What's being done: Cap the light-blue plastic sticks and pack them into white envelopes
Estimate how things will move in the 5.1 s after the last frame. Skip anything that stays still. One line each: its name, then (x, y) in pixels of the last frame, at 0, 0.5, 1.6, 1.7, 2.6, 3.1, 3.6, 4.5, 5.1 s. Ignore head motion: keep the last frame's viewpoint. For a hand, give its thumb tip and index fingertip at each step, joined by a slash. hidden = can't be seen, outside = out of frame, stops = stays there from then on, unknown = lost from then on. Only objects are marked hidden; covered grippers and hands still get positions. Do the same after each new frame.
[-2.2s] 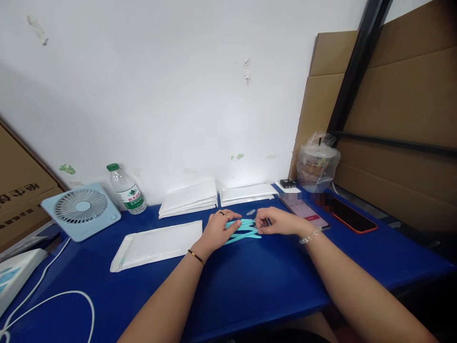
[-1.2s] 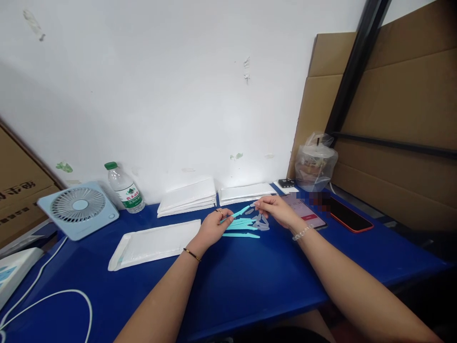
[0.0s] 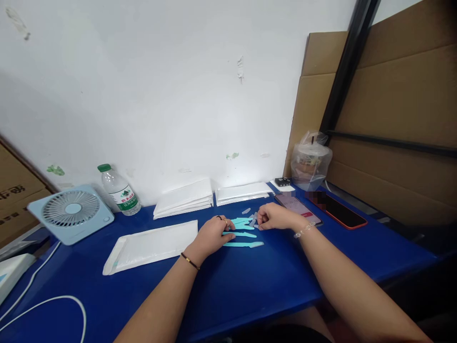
left hand: (236, 237)/(235, 233) (229, 224)/(227, 226) (228, 227)/(228, 228) (227, 226)/(227, 227) (228, 230)/(227, 231) (232, 236)/(228, 235) (231, 233)/(228, 235) (227, 229)/(225, 229) (228, 222)/(226, 224)
right hand: (260, 230)/(262, 227) (257, 218)/(255, 219) (260, 220)/(261, 219) (259, 220)/(260, 220) (257, 226)/(257, 224) (257, 221)/(257, 222) (254, 224)/(253, 225) (266, 213)/(266, 212) (251, 208)/(252, 206)

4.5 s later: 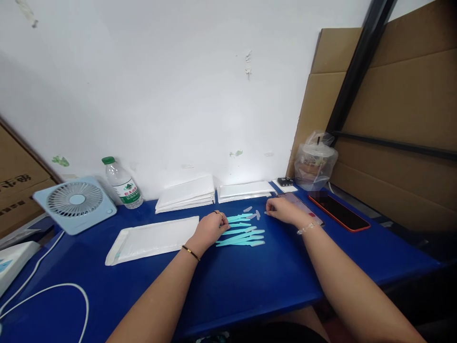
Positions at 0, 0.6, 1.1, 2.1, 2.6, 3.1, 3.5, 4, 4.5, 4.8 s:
left hand: (228, 226)/(226, 226) (229, 219)/(226, 221) (234, 233)/(229, 232) (221, 218)/(221, 219) (226, 223)/(224, 225) (222, 221)/(221, 222) stops
right hand: (267, 212)/(267, 211) (253, 206)/(253, 205) (257, 212)/(254, 209) (256, 210)/(258, 211) (254, 221)/(252, 220) (255, 218)/(255, 218) (252, 207)/(255, 206) (252, 205)/(253, 208) (251, 208)/(252, 207) (247, 214)/(245, 211)

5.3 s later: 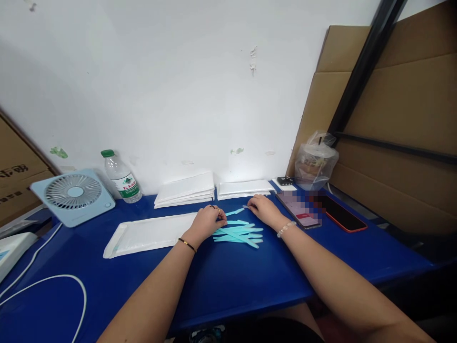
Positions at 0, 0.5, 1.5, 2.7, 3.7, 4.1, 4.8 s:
white padded envelope: (152, 234) (152, 234) (152, 234) (152, 234) (169, 234) (210, 211) (233, 237)
bunch of light-blue plastic sticks: (239, 233) (239, 233) (241, 230) (240, 222) (297, 233) (293, 227) (286, 219)
left hand: (225, 223)/(224, 223) (222, 213)/(222, 215) (236, 240)/(231, 209) (254, 226)/(251, 233) (187, 219)/(179, 217) (192, 211)/(192, 207) (235, 256)/(237, 204)
right hand: (250, 206)/(248, 208) (253, 204)/(253, 201) (244, 221)/(241, 211) (238, 217)/(228, 202) (281, 229)/(269, 224) unknown

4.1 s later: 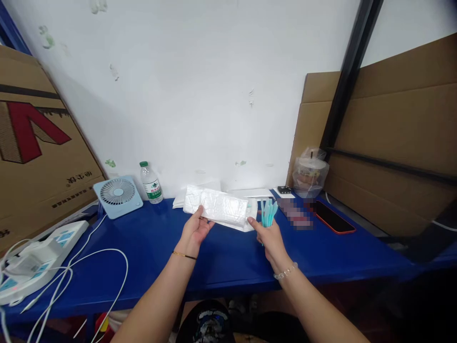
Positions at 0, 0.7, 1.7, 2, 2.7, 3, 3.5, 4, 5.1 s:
white padded envelope: (218, 207) (234, 224) (229, 206) (222, 206) (226, 218) (212, 195) (196, 188) stops
white padded envelope: (253, 192) (253, 192) (253, 192) (253, 192) (253, 192) (253, 192) (253, 192) (241, 191) (242, 189)
bunch of light-blue plastic sticks: (279, 220) (275, 214) (250, 173) hidden hidden hidden hidden hidden hidden
left hand: (204, 207)/(204, 204) (236, 243)/(238, 202) (241, 209)/(231, 194) (234, 207)/(223, 192) (237, 211)/(241, 205) (210, 214)/(212, 207) (184, 193)/(180, 188) (196, 190)/(185, 182) (241, 169)/(232, 162)

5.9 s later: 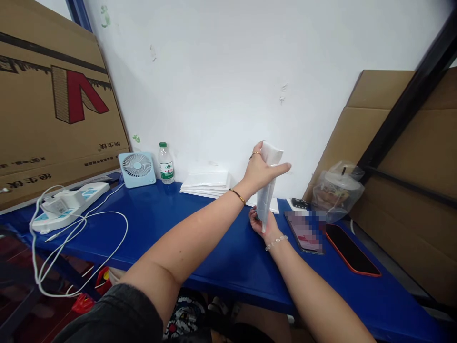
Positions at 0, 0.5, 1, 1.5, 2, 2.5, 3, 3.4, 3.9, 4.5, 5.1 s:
white padded envelope: (267, 186) (250, 185) (206, 201) (230, 177) (205, 171) (203, 179) (175, 209) stops
bunch of light-blue plastic sticks: hidden hidden (245, 223) (240, 225) (235, 223) (241, 221) (246, 222) (255, 226) (244, 237) stops
light-blue plastic stick: hidden hidden hidden hidden hidden hidden (248, 211) (268, 190) (243, 210) (240, 214) hidden
left hand: (287, 162)/(267, 140) (255, 168)/(239, 154) (192, 178)/(183, 173) (237, 155)/(226, 143) (214, 156)/(207, 140) (215, 185)/(212, 164) (235, 210)/(235, 202) (251, 236)/(255, 222) (239, 209)/(240, 206) (236, 221)/(233, 219) (235, 222)/(234, 219)
right hand: (258, 206)/(258, 207) (259, 205)/(261, 210) (255, 208)/(257, 215) (243, 220)/(241, 203) (238, 223)/(234, 215) (228, 223)/(227, 223) (262, 207)/(262, 207) (282, 199)/(285, 198) (251, 210)/(254, 209) (247, 226)/(250, 224) (251, 224)/(253, 224)

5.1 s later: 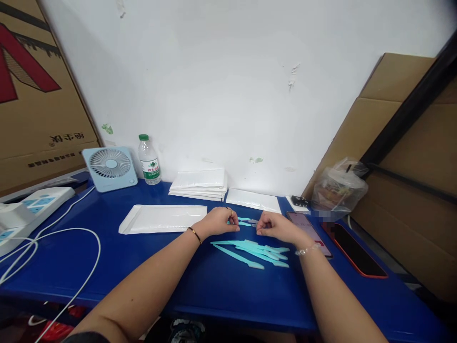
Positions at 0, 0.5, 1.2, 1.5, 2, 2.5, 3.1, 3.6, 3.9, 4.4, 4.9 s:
left hand: (238, 231)/(236, 226) (238, 237)/(236, 237) (236, 222)/(236, 214) (241, 219)/(242, 215) (234, 220)/(238, 215) (245, 228)/(247, 226) (236, 221)/(238, 217) (242, 222)/(244, 215) (240, 225)/(241, 225) (239, 220)/(242, 212) (234, 221)/(238, 216)
right hand: (257, 233)/(258, 231) (256, 236)/(256, 239) (270, 251)/(271, 245) (259, 231)/(261, 231) (260, 220)/(261, 222) (270, 244)/(271, 241) (261, 222)/(263, 222) (273, 248)/(271, 245) (260, 228)/(262, 228) (261, 248)/(263, 243) (261, 231)/(264, 227)

